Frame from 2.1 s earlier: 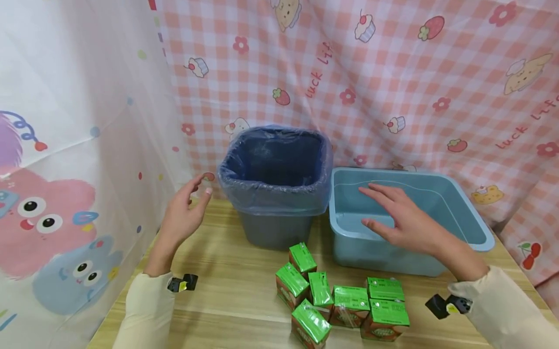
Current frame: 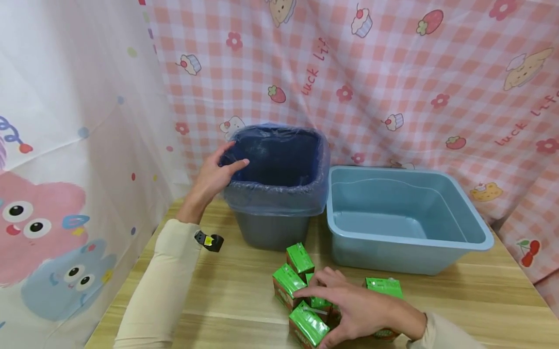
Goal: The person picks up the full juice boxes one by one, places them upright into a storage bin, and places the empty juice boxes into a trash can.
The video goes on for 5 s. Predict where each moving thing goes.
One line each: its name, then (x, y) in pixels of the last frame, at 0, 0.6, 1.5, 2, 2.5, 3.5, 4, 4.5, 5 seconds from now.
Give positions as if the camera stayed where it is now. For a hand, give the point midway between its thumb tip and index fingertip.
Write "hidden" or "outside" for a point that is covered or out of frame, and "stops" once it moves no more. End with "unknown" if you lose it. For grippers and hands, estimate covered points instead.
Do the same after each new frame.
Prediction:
green and red juice box: (308, 327) (308, 328) (306, 329) (304, 327) (301, 314) (304, 271) (304, 237) (302, 197) (298, 164)
right hand: (302, 313) (299, 318) (298, 322) (298, 317) (297, 302) (303, 256) (309, 222) (313, 184) (311, 155)

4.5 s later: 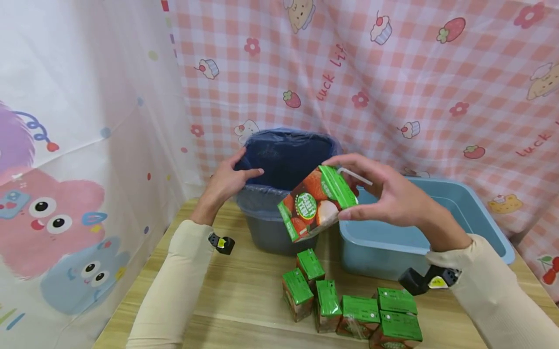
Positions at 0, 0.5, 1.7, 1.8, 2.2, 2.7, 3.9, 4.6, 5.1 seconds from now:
green and red juice box: (317, 203) (314, 169) (287, 156) (287, 157) (285, 162) (285, 165) hidden hidden hidden
right hand: (329, 189) (327, 160) (295, 148) (293, 150) (289, 155) (286, 160) (287, 160) (294, 160) (299, 171)

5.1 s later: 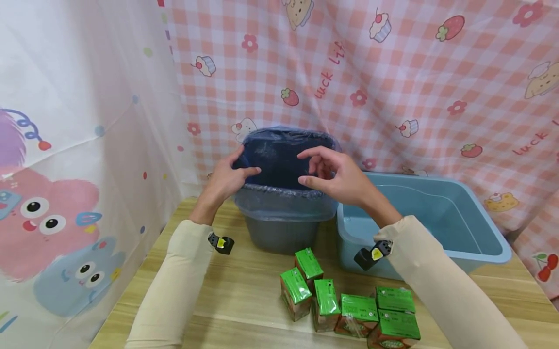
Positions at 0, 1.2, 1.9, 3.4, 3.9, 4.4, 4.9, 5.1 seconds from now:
right hand: (297, 170) (308, 248) (325, 277) (319, 292) stops

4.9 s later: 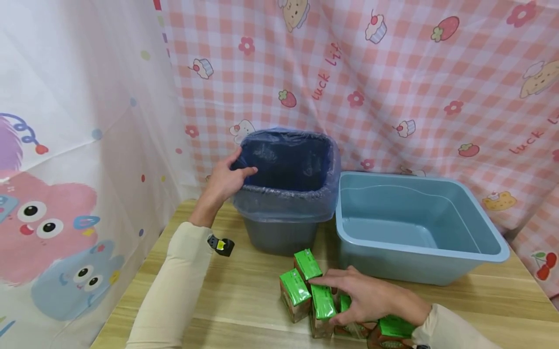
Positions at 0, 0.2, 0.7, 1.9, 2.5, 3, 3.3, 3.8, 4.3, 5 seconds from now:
green and red juice box: (322, 310) (323, 311) (325, 310) (331, 299) (332, 287) (333, 267) (333, 258) (334, 243) (334, 225) (336, 192)
right hand: (314, 295) (314, 294) (318, 294) (323, 279) (325, 269) (329, 250) (331, 242) (335, 226) (340, 210) (348, 178)

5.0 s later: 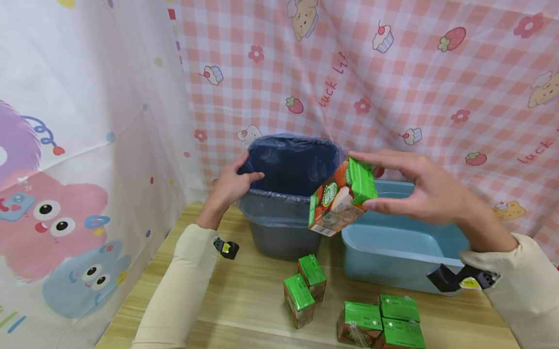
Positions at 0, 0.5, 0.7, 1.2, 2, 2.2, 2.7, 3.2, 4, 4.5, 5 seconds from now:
green and red juice box: (342, 197) (339, 169) (336, 161) (325, 157) (302, 163) (298, 165) (291, 167) (289, 169) (289, 173) (290, 174) (286, 191)
right hand: (354, 183) (353, 156) (349, 149) (336, 145) (308, 151) (304, 153) (296, 155) (292, 160) (289, 166) stops

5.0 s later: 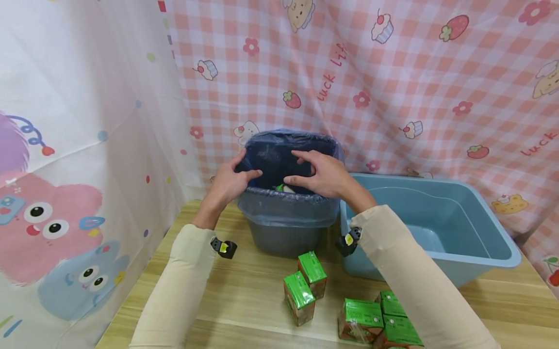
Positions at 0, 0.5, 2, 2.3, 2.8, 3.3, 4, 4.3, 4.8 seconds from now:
right hand: (286, 166) (287, 163) (293, 162) (300, 159) (310, 176) (310, 205) (291, 258) (287, 275) (290, 288)

